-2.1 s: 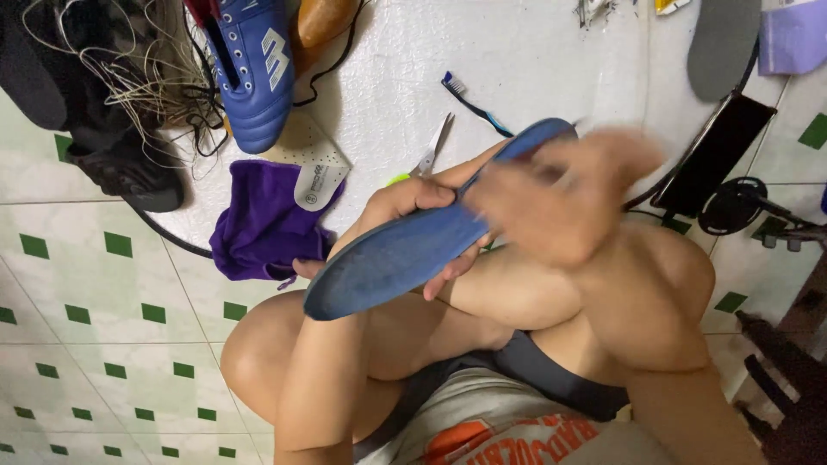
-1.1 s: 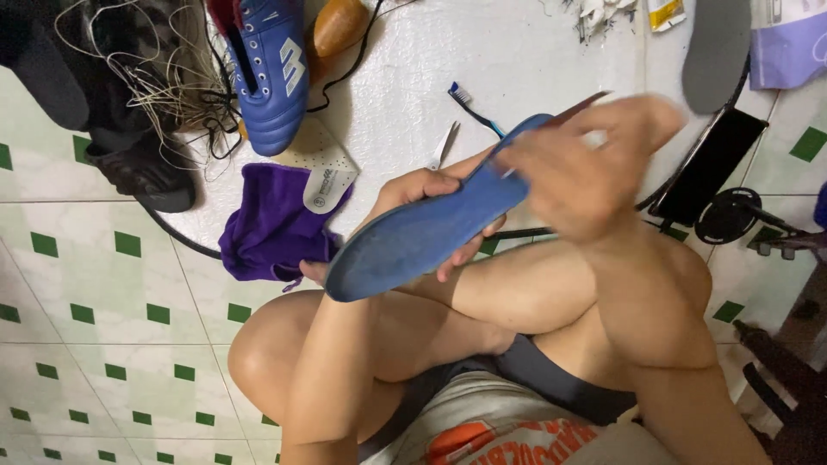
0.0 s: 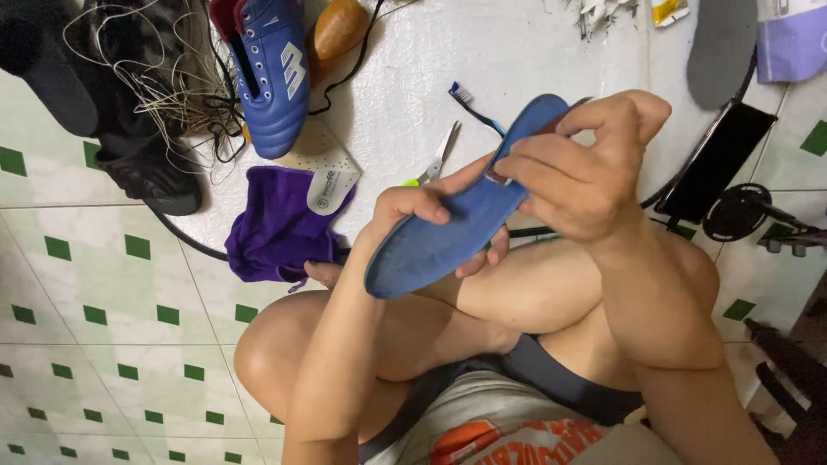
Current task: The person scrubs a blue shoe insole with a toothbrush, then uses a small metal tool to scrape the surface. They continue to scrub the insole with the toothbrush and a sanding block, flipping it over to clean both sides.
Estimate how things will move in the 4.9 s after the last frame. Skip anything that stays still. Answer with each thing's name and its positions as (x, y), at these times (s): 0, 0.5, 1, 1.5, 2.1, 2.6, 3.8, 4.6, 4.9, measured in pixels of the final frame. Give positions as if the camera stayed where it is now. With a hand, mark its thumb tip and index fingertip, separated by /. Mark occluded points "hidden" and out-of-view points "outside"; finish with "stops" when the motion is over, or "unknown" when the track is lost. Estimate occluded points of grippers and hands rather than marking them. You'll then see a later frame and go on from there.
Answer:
blue shoe insole: (473, 207) (464, 203) (472, 225) (469, 232) (535, 206) (529, 171) (520, 175) (529, 147) (547, 161)
reddish-brown sanding block: (532, 145) (535, 138) (538, 132) (584, 149) (626, 123) (539, 149) (535, 150) (529, 151) (616, 90)
left hand: (432, 216)/(510, 157) (429, 226)/(512, 166) (437, 232)/(524, 193) (445, 205)/(526, 200) (456, 246)/(501, 169) (470, 225)/(486, 156) (475, 232)/(500, 155) (468, 232)/(500, 153) (468, 230)/(500, 157)
right hand: (491, 181)/(492, 156) (445, 223)/(452, 207) (530, 109)/(531, 111) (592, 160)/(585, 155) (636, 121)/(625, 111) (538, 123)/(537, 142) (540, 151)/(517, 149) (481, 184)/(470, 185) (635, 83)/(617, 94)

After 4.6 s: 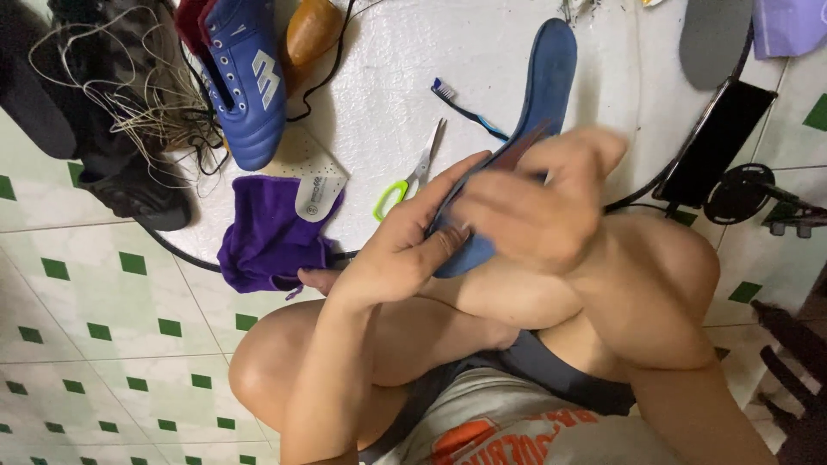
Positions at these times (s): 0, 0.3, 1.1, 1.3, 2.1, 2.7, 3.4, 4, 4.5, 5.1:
blue shoe insole: (512, 152) (530, 167) (497, 152) (476, 174) (474, 185) (486, 158) (485, 154) (480, 155) (469, 167) (475, 150)
reddish-brown sanding block: (510, 158) (602, 86) (497, 175) hidden hidden hidden hidden hidden hidden (505, 146)
left hand: (454, 241)/(483, 159) (454, 241)/(482, 164) (443, 246)/(479, 156) (445, 247)/(485, 160) (442, 245)/(483, 165) (435, 242)/(477, 165) (442, 238)/(474, 158) (431, 235)/(463, 152) (430, 232)/(456, 141) (423, 227)/(448, 138)
right hand: (462, 195)/(451, 196) (621, 78)/(603, 91) (480, 158)/(480, 165) (465, 180)/(457, 179) (480, 171)/(471, 169) (469, 201)/(450, 194) (469, 203)/(467, 185) (457, 193)/(461, 199) (485, 160)/(480, 164) (522, 131)/(500, 143)

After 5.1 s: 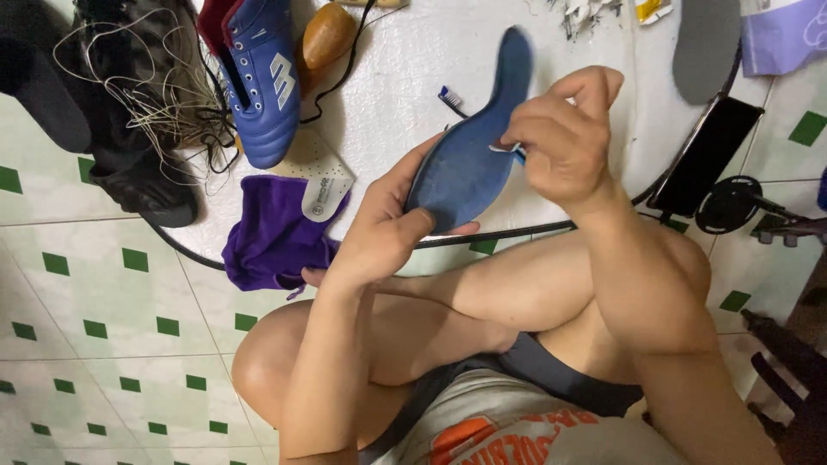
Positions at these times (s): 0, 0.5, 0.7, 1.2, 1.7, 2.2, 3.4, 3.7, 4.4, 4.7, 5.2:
blue shoe insole: (478, 149) (469, 154) (470, 149) (476, 161) (468, 157) (476, 178) (457, 197) (464, 202) (452, 210) (448, 212) (465, 223)
reddish-brown sanding block: (507, 146) hidden hidden hidden hidden hidden (498, 154) (486, 142) (492, 143) (495, 144) (500, 144)
left hand: (427, 223)/(452, 138) (429, 223)/(455, 143) (432, 222)/(459, 137) (439, 235)/(469, 147) (433, 235)/(464, 152) (445, 235)/(479, 157) (448, 190)/(452, 163) (449, 222)/(469, 175) (461, 259)/(478, 208) (446, 244)/(478, 202) (451, 251)/(498, 215)
right hand: (523, 132)/(502, 142) (457, 213)/(457, 220) (481, 165)/(474, 166) (548, 149)/(475, 159) (460, 208)/(451, 202) (481, 168)/(476, 165) (517, 149)/(494, 155) (470, 133)/(479, 136) (481, 198)/(471, 187) (466, 179)/(465, 197) (502, 123)/(489, 137)

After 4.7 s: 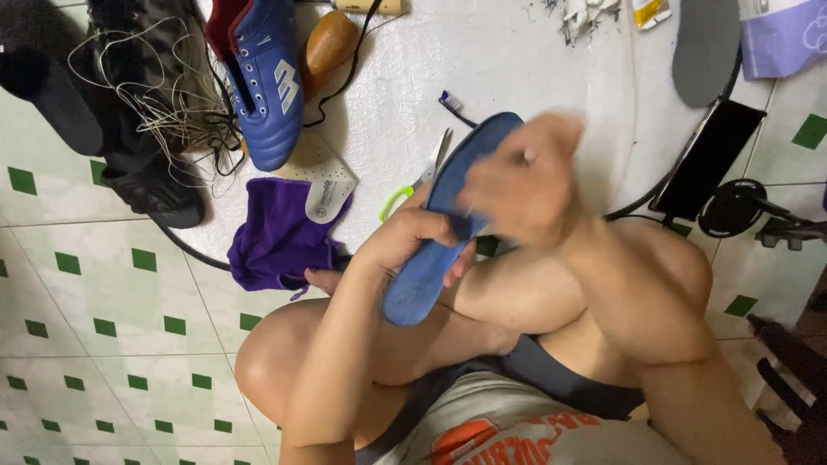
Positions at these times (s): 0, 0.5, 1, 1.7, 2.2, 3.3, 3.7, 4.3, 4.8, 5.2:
blue shoe insole: (447, 211) (463, 221) (458, 215) (451, 216) (444, 211) (440, 151) (421, 149) (441, 211) (455, 222) (444, 222)
reddish-brown sanding block: (493, 142) (498, 142) (500, 143) (502, 144) hidden (517, 143) (489, 139) (471, 202) (502, 153) (477, 197)
left hand: (445, 241)/(477, 200) (450, 249)/(497, 213) (457, 249)/(486, 201) (452, 250)/(484, 193) (456, 272)/(475, 217) (477, 193)/(455, 146) (455, 182)/(446, 163) (392, 151)/(468, 204) (422, 159)/(493, 205) (430, 158)/(490, 214)
right hand: (464, 177)/(463, 195) (499, 122)/(487, 135) (477, 172)/(464, 163) (535, 107)/(500, 144) (495, 182)/(485, 177) (541, 119)/(547, 102) (491, 146)/(465, 142) (455, 215)/(457, 189) (498, 138)/(492, 143) (460, 184)/(456, 193)

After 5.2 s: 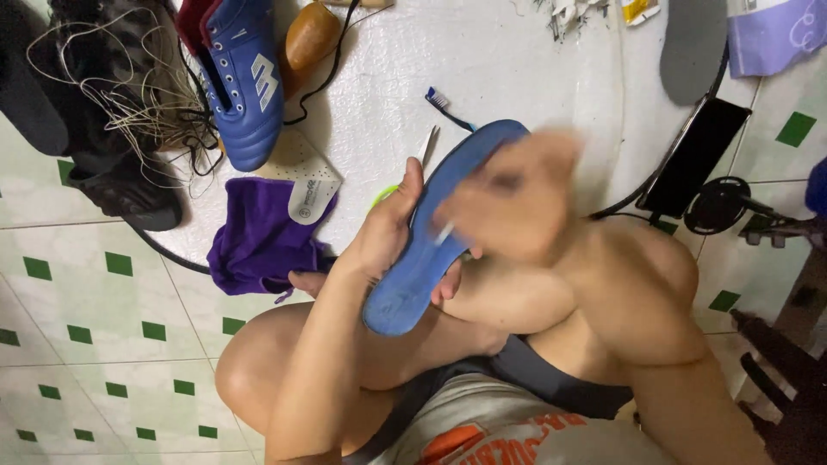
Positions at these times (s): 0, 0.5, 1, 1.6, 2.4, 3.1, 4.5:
blue shoe insole: (432, 226) (442, 231) (434, 207) (429, 209) (430, 227) (373, 193) (392, 143)
reddish-brown sanding block: (465, 200) (479, 149) (476, 183) (473, 195) (546, 99) (566, 80) (566, 80)
blue and black toothbrush: (465, 123) (465, 123) (465, 123) (465, 123) (465, 123) (504, 122) (437, 133)
left hand: (415, 160)/(478, 216) (416, 166)/(479, 219) (409, 160)/(461, 181) (400, 153)/(450, 217) (385, 180)/(446, 229) (310, 159)/(406, 155) (326, 111)/(411, 123)
right hand: (447, 188)/(442, 197) (466, 147)/(464, 138) (437, 222)/(440, 227) (442, 248)/(435, 245) (559, 86)/(546, 94) (527, 117)/(527, 115) (508, 147)/(505, 138)

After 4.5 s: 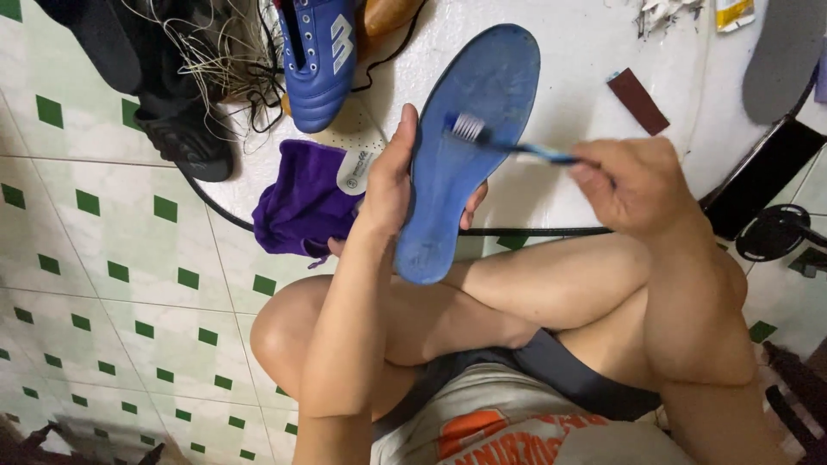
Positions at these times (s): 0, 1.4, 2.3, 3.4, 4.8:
blue shoe insole: (461, 149) (465, 166) (458, 163) (502, 205) (506, 208)
blue and black toothbrush: (519, 147) (517, 165) (522, 160) (647, 69) (661, 74)
left hand: (403, 109)/(483, 131) (411, 108)/(481, 170) (410, 113)/(479, 145) (467, 158)/(502, 185) (470, 164)/(501, 189)
right hand: (571, 167)/(568, 157) (550, 172)/(552, 180) (550, 172)/(547, 184) (569, 121)/(578, 130) (572, 145)/(575, 136)

